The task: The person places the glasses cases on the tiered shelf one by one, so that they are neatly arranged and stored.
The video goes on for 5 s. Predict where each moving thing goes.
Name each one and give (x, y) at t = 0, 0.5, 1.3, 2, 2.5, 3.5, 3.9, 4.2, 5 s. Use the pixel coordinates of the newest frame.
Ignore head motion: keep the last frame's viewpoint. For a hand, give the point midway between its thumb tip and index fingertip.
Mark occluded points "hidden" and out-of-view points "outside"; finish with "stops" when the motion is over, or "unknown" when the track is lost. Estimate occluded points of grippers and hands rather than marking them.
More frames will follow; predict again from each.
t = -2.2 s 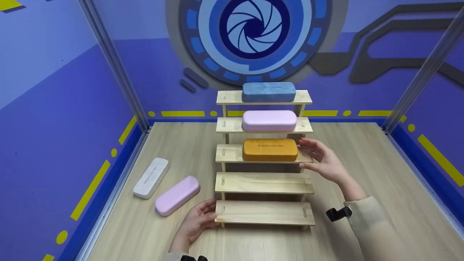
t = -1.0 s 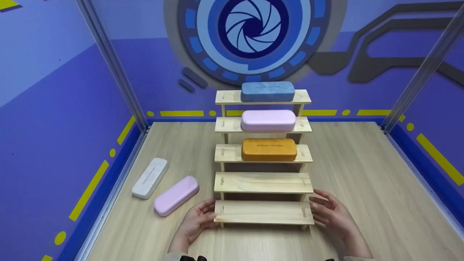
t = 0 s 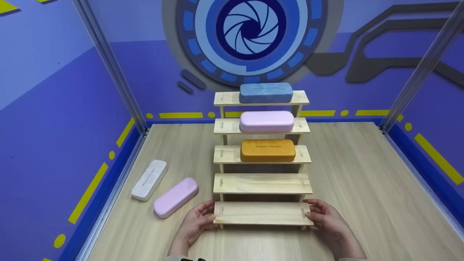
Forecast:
pink glasses case: (176, 198) (176, 198) (176, 198) (176, 196) (175, 196) (172, 190) (170, 185) (174, 183) (204, 180)
left hand: (219, 210) (206, 203) (161, 197) (169, 204) (168, 206) (165, 200) (163, 195) (166, 193) (192, 187)

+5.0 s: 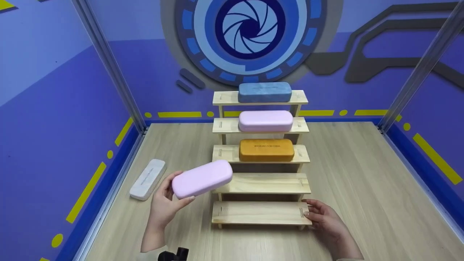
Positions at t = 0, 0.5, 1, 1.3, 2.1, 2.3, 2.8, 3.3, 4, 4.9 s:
pink glasses case: (202, 179) (225, 177) (251, 178) (261, 178) (268, 180) stops
left hand: (191, 187) (213, 182) (238, 182) (249, 181) (258, 181) (257, 181) (256, 181) (254, 180) (237, 180) (182, 175)

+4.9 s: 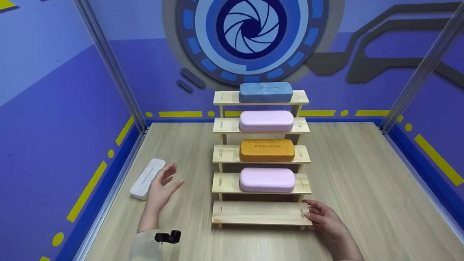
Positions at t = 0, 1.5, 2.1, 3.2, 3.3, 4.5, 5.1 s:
white glasses case: (147, 178) (149, 178) (149, 179) (165, 166) (167, 165) (222, 175) (252, 189)
left hand: (182, 174) (143, 190) (146, 190) (160, 180) (161, 179) (207, 185) (235, 196)

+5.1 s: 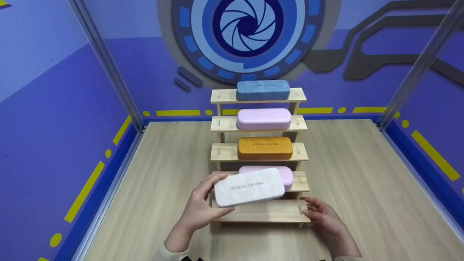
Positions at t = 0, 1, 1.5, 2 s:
white glasses case: (249, 187) (266, 206) stops
left hand: (233, 194) (253, 209) stops

